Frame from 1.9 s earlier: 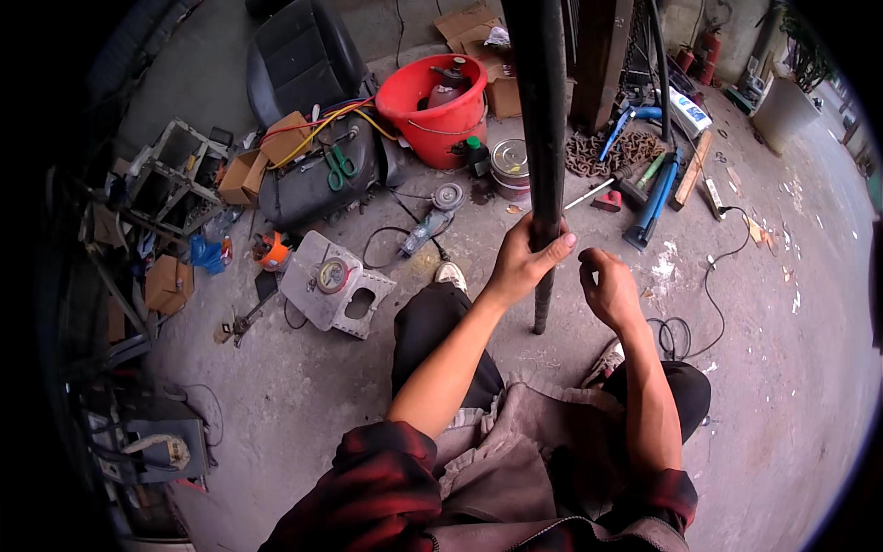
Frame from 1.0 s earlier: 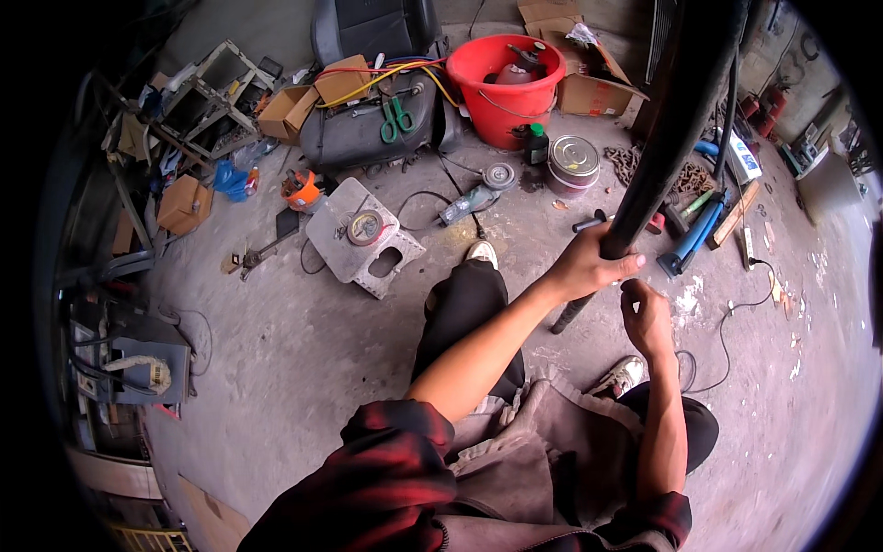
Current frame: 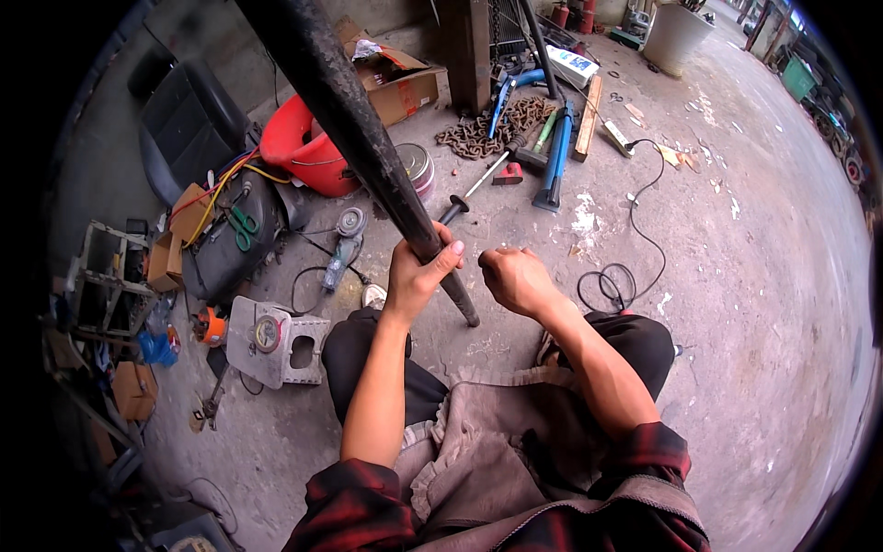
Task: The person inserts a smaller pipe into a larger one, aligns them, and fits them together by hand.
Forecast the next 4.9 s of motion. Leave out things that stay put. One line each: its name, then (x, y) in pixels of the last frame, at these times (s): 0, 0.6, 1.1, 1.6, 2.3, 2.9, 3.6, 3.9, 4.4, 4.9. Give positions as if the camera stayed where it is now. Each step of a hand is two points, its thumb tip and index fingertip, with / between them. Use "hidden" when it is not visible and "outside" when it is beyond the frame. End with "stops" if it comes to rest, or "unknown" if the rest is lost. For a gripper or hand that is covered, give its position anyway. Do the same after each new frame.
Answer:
larger black metal pipe: (352, 124) (351, 121) (351, 118) (363, 116) (364, 119) (367, 121) (371, 119) (370, 119) (303, 127) (310, 129)
left hand: (460, 245)/(452, 245) (459, 247)/(453, 246) (459, 247)/(453, 247) (468, 249)/(459, 248) (469, 250)/(461, 250) (471, 251)/(463, 251) (474, 252)/(464, 251) (470, 252)/(463, 249) (372, 236)/(425, 216) (364, 233)/(424, 215)

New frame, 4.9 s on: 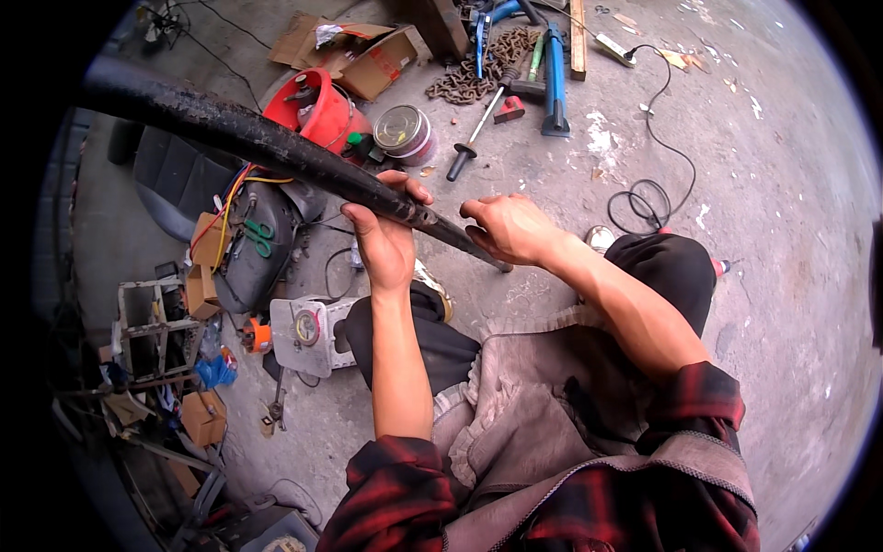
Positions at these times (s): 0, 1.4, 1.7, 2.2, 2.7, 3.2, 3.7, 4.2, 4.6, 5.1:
larger black metal pipe: (255, 138) (279, 244) (279, 245) (281, 241) (276, 237) (274, 235) (277, 233) (278, 234) (274, 224) (271, 214)
thinner dark metal pipe: (464, 241) (459, 260) (459, 260) (459, 260) (459, 259) (458, 259) (459, 259) (460, 258) stops
left hand: (338, 216)/(402, 177) (349, 219)/(365, 232) (349, 216)/(363, 233) (350, 215)/(364, 232) (346, 216)/(361, 222) (349, 213)/(366, 221) (355, 207)/(369, 220) (354, 210)/(370, 220) (381, 202)/(383, 220) (371, 210)/(392, 218)
right hand: (473, 234)/(473, 220) (427, 280)/(426, 257) (426, 279)/(426, 257) stops

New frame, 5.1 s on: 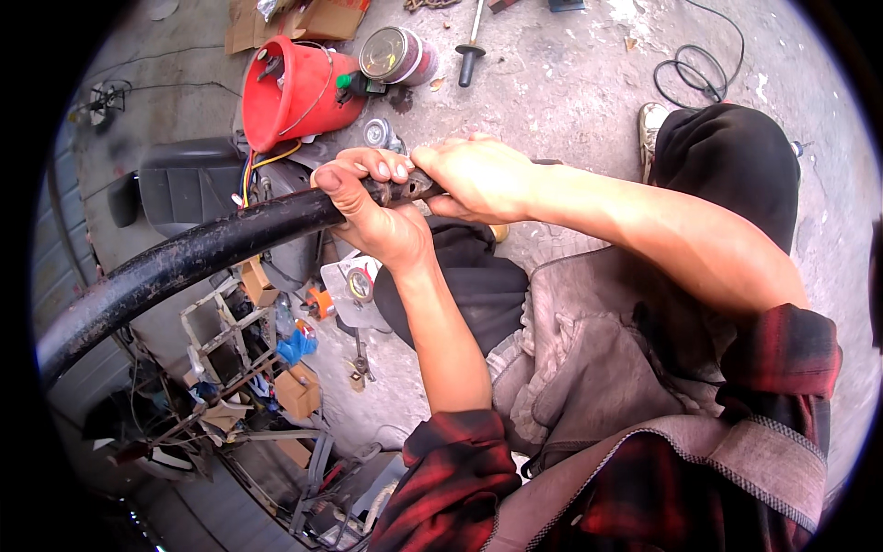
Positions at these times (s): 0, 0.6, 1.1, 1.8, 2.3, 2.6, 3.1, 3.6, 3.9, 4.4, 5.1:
larger black metal pipe: (207, 248) (214, 246) (216, 248) (215, 250) (216, 249) (216, 249) (217, 250) (217, 251) (217, 251) (223, 264) (232, 281)
left hand: (316, 182)/(358, 172) (300, 201)/(353, 170) (300, 191)/(348, 179) (304, 187)/(350, 180) unknown
right hand: (440, 205)/(431, 172) (437, 207)/(432, 174) (437, 208)/(432, 176) (438, 207)/(433, 177) (439, 208)/(434, 178) (440, 208)/(432, 178) (441, 208)/(433, 177) (439, 207)/(431, 176) (440, 208)/(431, 178) (442, 212)/(440, 179) (449, 221)/(438, 190)

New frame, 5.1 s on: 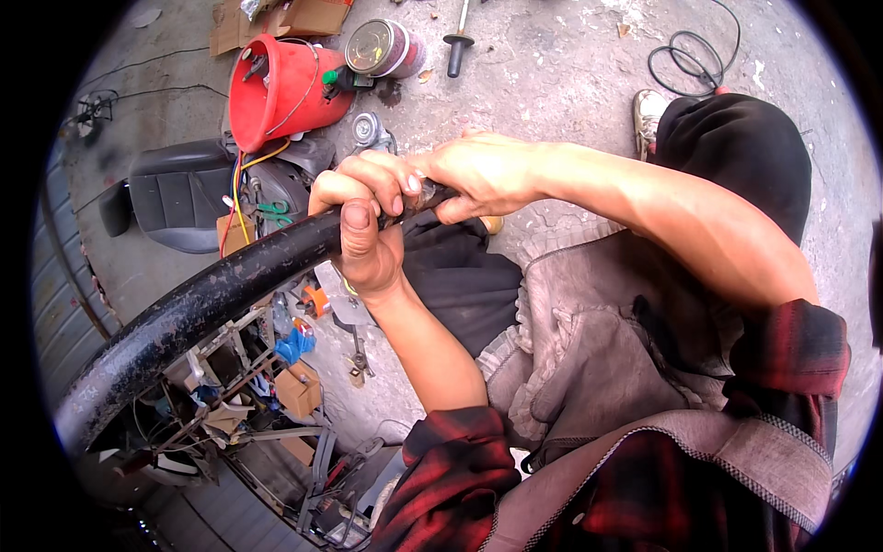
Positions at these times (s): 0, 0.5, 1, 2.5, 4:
larger black metal pipe: (221, 290) (212, 299) (213, 318) (233, 332) (232, 338)
thinner dark metal pipe: (480, 175) (477, 176) (484, 180) (468, 184) (502, 143)
left hand: (344, 209)/(367, 210) (197, 252)/(261, 246) (264, 337)/(277, 282) (318, 278)/(318, 278) (145, 374)/(177, 386)
right hand: (442, 215)/(430, 183) (440, 215)/(432, 185) (453, 219)/(432, 198) (436, 226)/(427, 211) (427, 185)/(424, 174)

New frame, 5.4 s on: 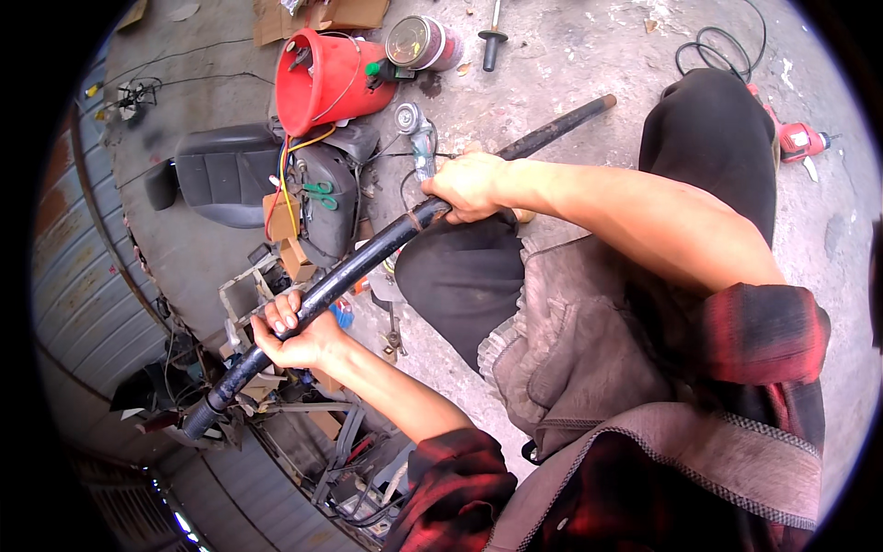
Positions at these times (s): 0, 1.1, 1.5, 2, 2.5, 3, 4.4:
larger black metal pipe: (312, 304) (318, 311) (318, 311) (319, 312) (324, 312) (303, 302) (299, 289)
thinner dark metal pipe: (517, 152) (539, 148) (538, 149) (538, 149) (537, 150) (531, 140) (540, 126)
left hand: (251, 317)/(272, 333) (266, 382)/(273, 364) (264, 381)/(273, 362) (266, 381)/(275, 363) (269, 374)/(283, 363) (238, 308)/(264, 327) (236, 310)/(268, 324)
right hand: (456, 215)/(449, 200) (475, 208)/(472, 195) (475, 210)/(466, 194) (475, 211)/(465, 194) (476, 211)/(468, 195) (462, 195)/(459, 177) (474, 189)/(468, 178)

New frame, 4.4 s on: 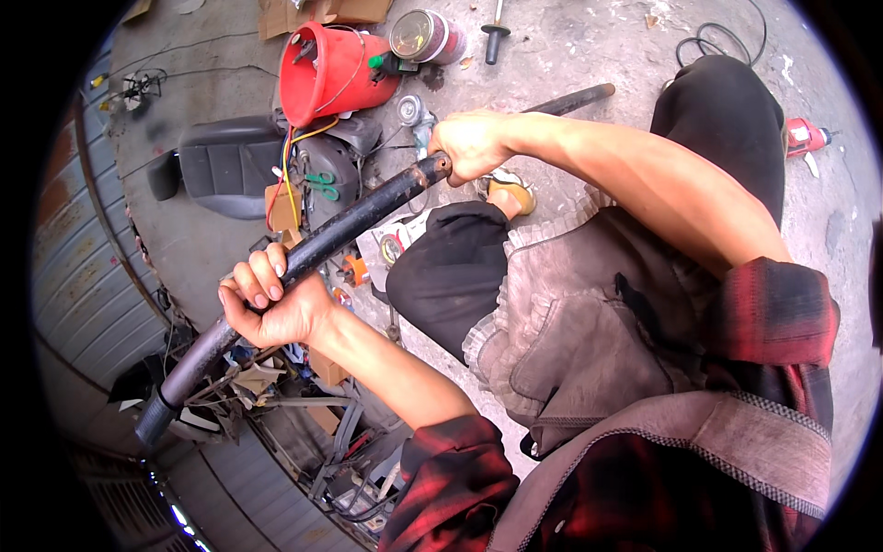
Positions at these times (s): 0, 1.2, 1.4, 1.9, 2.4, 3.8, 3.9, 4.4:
larger black metal pipe: (280, 276) (288, 281) (293, 279) (300, 288) (308, 296) (307, 314) stops
thinner dark metal pipe: (528, 116) (519, 124) (517, 128) (511, 136) (502, 148) (502, 153) stops
left hand: (219, 295)/(249, 310) (227, 286)/(253, 303) (236, 290)/(261, 306) (252, 294)/(274, 309) (264, 305)/(283, 319) (267, 316)/(285, 331) stops
right hand: (461, 180)/(456, 169) (456, 180)/(451, 170) (453, 183)/(444, 174) (448, 196)/(437, 182) (441, 203)/(433, 199) (441, 210)/(428, 208) stops

